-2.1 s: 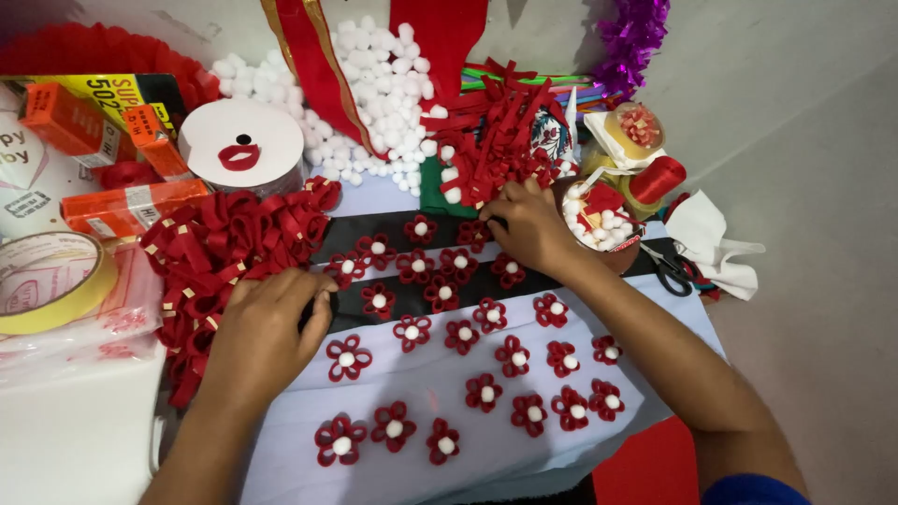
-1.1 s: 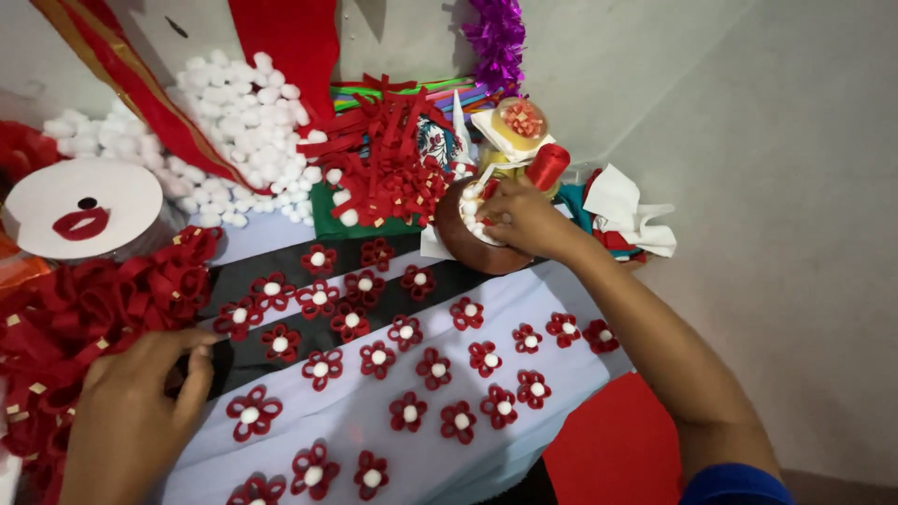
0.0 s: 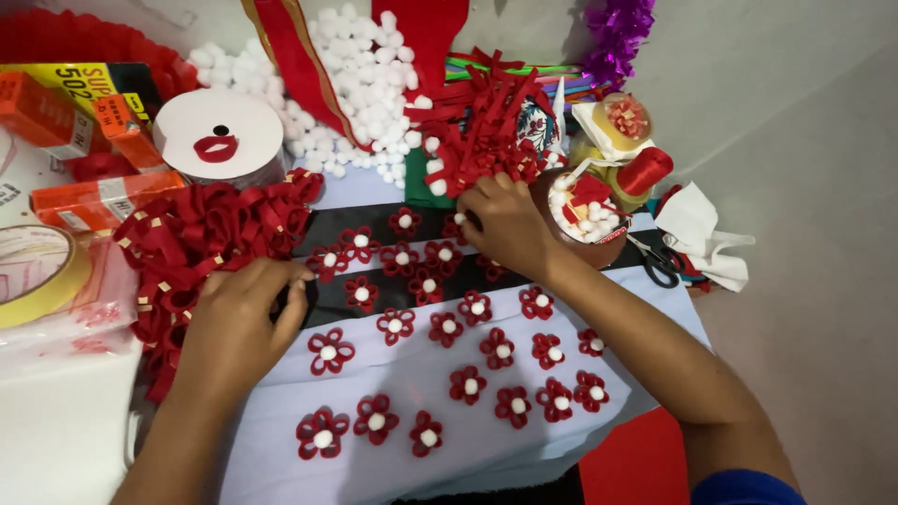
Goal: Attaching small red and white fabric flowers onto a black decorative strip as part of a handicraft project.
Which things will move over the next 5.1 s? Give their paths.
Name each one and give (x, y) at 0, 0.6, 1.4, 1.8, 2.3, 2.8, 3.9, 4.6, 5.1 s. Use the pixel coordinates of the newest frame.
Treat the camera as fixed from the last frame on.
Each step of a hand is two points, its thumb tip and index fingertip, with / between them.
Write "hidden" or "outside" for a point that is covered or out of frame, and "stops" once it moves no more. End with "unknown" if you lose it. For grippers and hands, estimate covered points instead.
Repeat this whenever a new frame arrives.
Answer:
right hand: (466, 223)/(467, 212) (469, 233)/(469, 221) (650, 378)/(638, 383) (654, 376)/(643, 384) (650, 371)/(639, 380) (717, 300)/(705, 308) (566, 271)/(576, 245) (512, 186)/(509, 150) (513, 149)/(517, 132)

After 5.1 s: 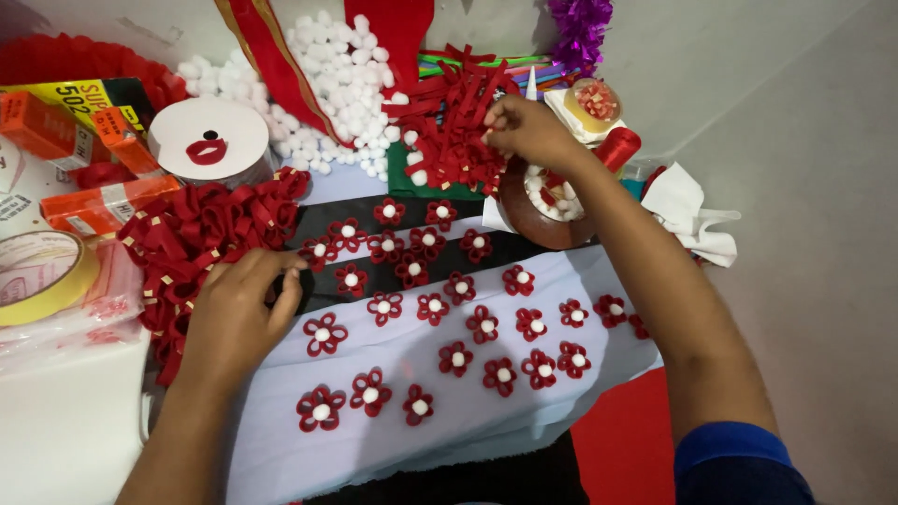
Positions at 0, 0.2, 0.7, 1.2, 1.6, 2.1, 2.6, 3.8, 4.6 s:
small red fabric loop: hidden hidden hidden hidden hidden (620, 201) (592, 276) (563, 274) (561, 272)
left hand: (297, 274)/(301, 266) (294, 275)/(300, 266) (297, 274)/(301, 267) (298, 275)/(301, 267) (297, 274)/(301, 266) (294, 279)/(302, 265) (286, 277)/(296, 263) (289, 279)/(300, 267) (458, 431)/(475, 415)
right hand: (485, 139)/(488, 122) (479, 140)/(483, 134) (477, 164)/(485, 160) (479, 171)/(473, 174) (470, 195)/(469, 187) (622, 201)/(631, 197) (604, 279)/(591, 273) (569, 282)/(557, 270) (638, 364)/(631, 353)

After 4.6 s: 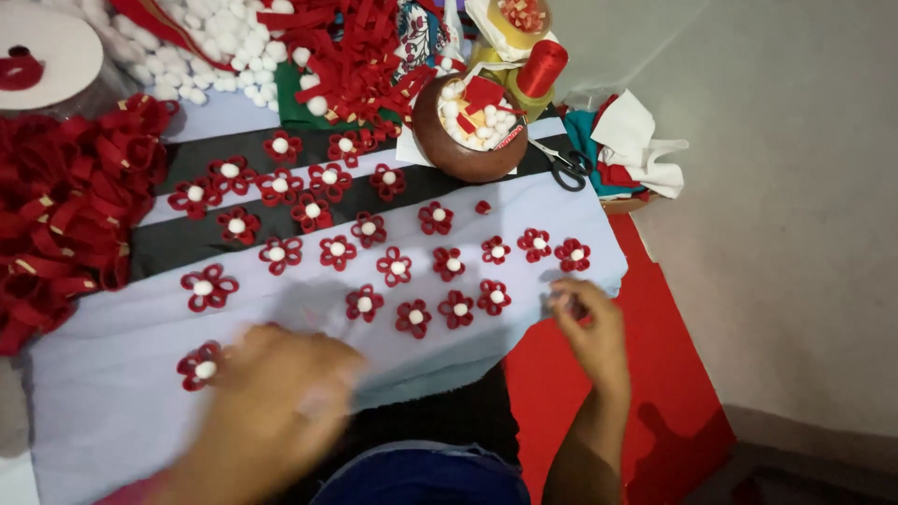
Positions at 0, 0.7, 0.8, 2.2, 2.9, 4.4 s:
left hand: (335, 383)/(355, 365) (508, 394)/(519, 375) (498, 391)/(512, 367) (477, 389)/(492, 359) (474, 387)/(489, 357) (472, 381)/(482, 363)
right hand: (555, 299)/(549, 289) (533, 316)/(531, 314) (533, 314)/(532, 315) (518, 219)/(503, 215) (493, 221)/(485, 209) (384, 146)/(378, 146)

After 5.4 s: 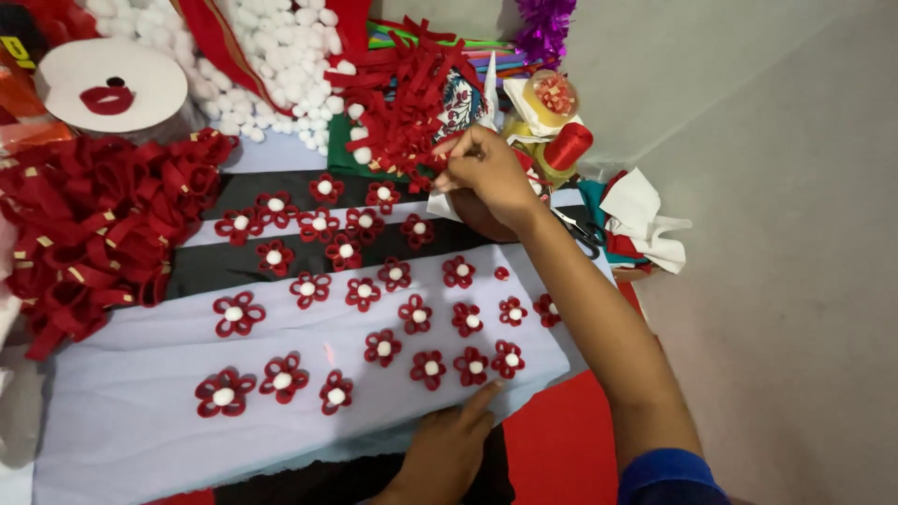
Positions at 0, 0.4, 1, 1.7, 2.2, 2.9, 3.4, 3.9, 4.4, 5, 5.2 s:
small red fabric loop: (441, 161) (446, 150) (528, 246) (519, 261) (521, 267) (526, 268) (516, 274) stops
right hand: (447, 162)/(456, 160) (453, 147)/(471, 152) (534, 249)/(538, 254) (527, 269)/(532, 255) (530, 270)/(525, 269) (524, 274)/(521, 271) (519, 282)/(515, 273) (512, 285)/(510, 277) (522, 285)/(519, 273) (438, 187)/(436, 194) (408, 169)/(411, 178)

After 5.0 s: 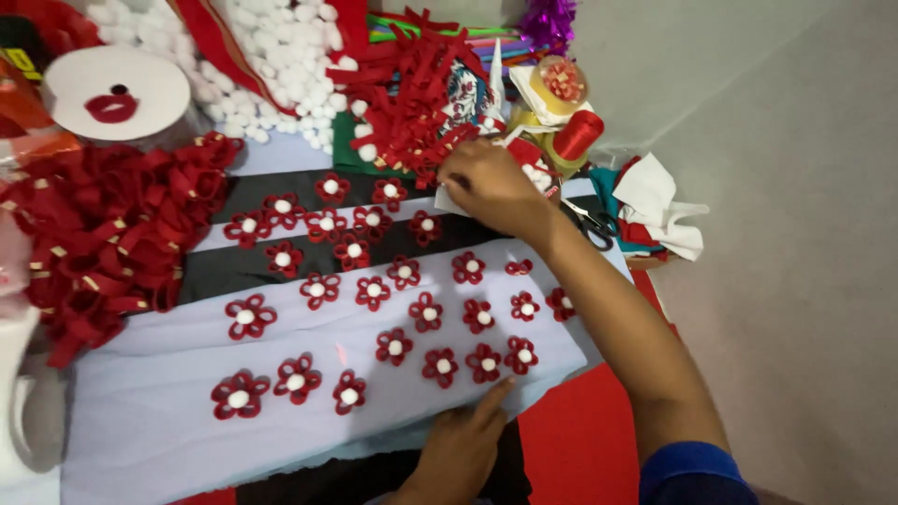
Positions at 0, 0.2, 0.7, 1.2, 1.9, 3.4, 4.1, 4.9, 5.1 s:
small red fabric loop: hidden hidden hidden (446, 155) (544, 283) (530, 279) stops
left hand: (488, 437)/(500, 421) (486, 432)/(498, 423) (481, 437)/(493, 425) (485, 439)/(496, 418) (483, 433)/(498, 417) (486, 432)/(496, 425) (488, 437)/(497, 419) (493, 418)/(487, 429) (493, 417)/(484, 435)
right hand: (446, 179)/(445, 186) (416, 162)/(419, 170) (413, 158)/(409, 161) (452, 150)/(454, 152) (552, 286)/(540, 278) (542, 279)/(540, 279) (485, 213)/(482, 213) (429, 137)/(424, 135) (416, 131)/(412, 117)

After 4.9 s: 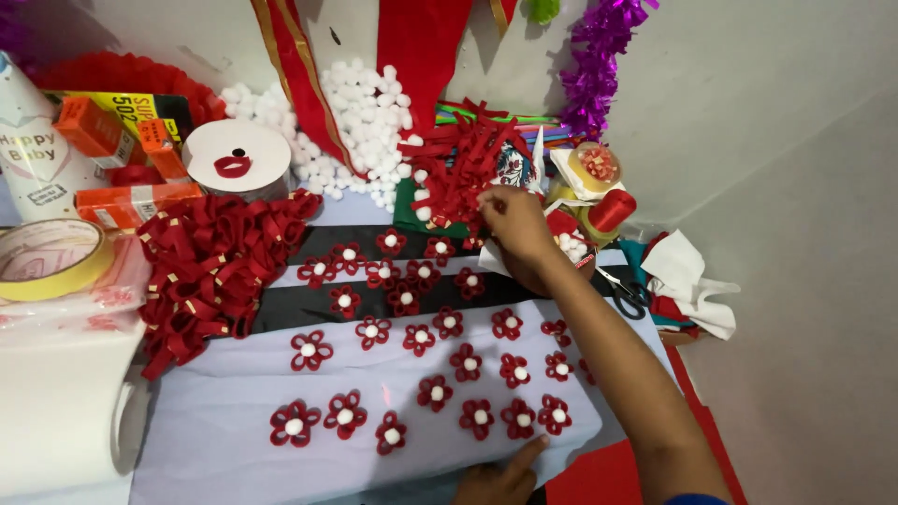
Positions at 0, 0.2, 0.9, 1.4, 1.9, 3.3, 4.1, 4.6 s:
small red fabric loop: hidden hidden hidden hidden hidden (529, 257) (573, 412) (540, 444)
left hand: (525, 476)/(518, 487) (526, 474)/(517, 493) (522, 478)/(516, 491) (525, 478)/(518, 490) (522, 473)/(517, 485) (518, 493)/(529, 477) outside/(554, 495) (531, 455)/(527, 438)
right hand: (482, 203)/(477, 201) (471, 197)/(469, 186) (457, 210)/(456, 210) (452, 231)/(425, 226) (444, 233)/(440, 227) (517, 261)/(511, 263) (579, 419)/(581, 406) (552, 445)/(555, 438)

